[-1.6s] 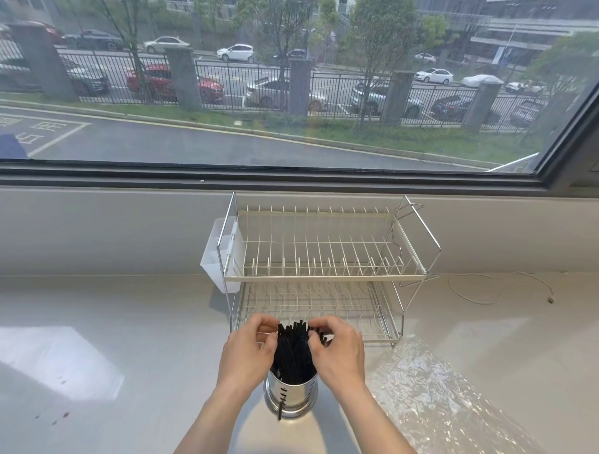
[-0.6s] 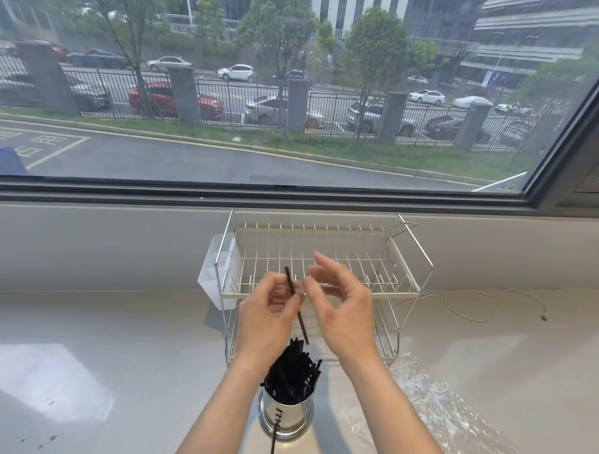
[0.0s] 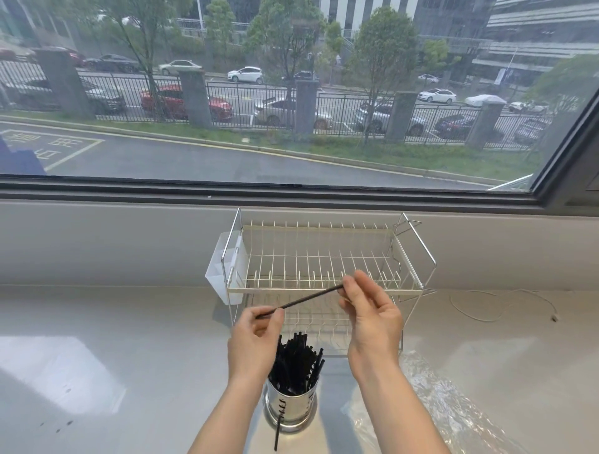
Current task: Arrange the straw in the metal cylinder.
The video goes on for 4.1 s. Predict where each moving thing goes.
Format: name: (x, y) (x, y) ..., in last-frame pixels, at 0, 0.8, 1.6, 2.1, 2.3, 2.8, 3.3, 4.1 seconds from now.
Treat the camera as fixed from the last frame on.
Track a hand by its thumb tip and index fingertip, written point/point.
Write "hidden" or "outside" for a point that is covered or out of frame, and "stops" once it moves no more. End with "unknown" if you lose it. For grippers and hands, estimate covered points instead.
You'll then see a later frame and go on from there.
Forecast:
thin black straw: (279, 428) (279, 428) (279, 428) (279, 428) (279, 428) (283, 428) (271, 433) (268, 433)
left hand: (280, 310)/(274, 309) (275, 355)/(248, 329) (239, 378)/(233, 354) outside/(267, 437) (279, 445)/(269, 433) (280, 442)/(277, 444) (265, 444)/(263, 443) outside
right hand: (344, 284)/(352, 275) (326, 343)/(323, 323) (364, 386)/(376, 362) outside outside (304, 427)/(332, 385) (263, 423)/(295, 375) (276, 407)/(314, 360)

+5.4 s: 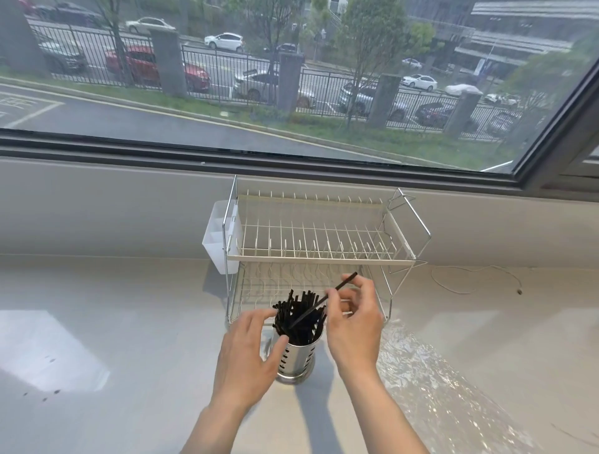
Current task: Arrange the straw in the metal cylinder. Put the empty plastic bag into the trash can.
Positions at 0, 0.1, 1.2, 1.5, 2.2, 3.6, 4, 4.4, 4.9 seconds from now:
clear plastic bag: (442, 397) (442, 397) (455, 422) (432, 417) (416, 423) (341, 225) (351, 186) (338, 202) (397, 267)
left hand: (283, 338)/(278, 315) (285, 344)/(279, 317) (431, 420)/(435, 395) (431, 445)/(431, 421) outside (261, 205)/(259, 211) (250, 203)/(233, 241) (260, 239)/(209, 197) (342, 279)/(328, 255)
right hand: (330, 290)/(340, 280) (322, 298)/(329, 291) outside outside outside (458, 252)/(446, 254) (509, 223)/(483, 247) (455, 256)/(467, 237) (511, 332)/(511, 331)

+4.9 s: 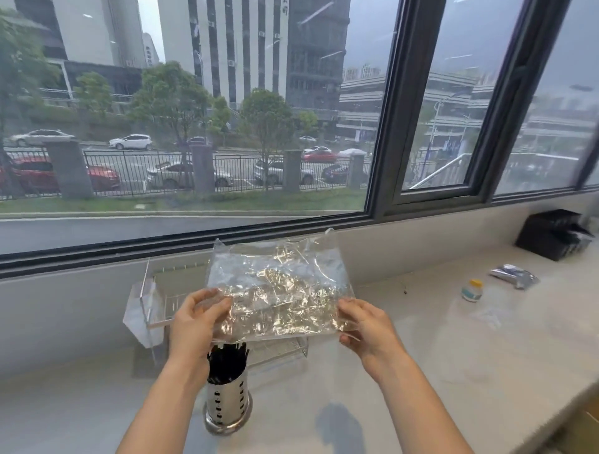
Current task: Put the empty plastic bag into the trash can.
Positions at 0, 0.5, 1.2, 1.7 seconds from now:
clear plastic bag: (280, 290) (473, 376) outside outside
left hand: (230, 303)/(220, 290) (412, 368)/(399, 359) outside outside
right hand: (336, 304)/(337, 304) (544, 421)/(541, 417) outside outside

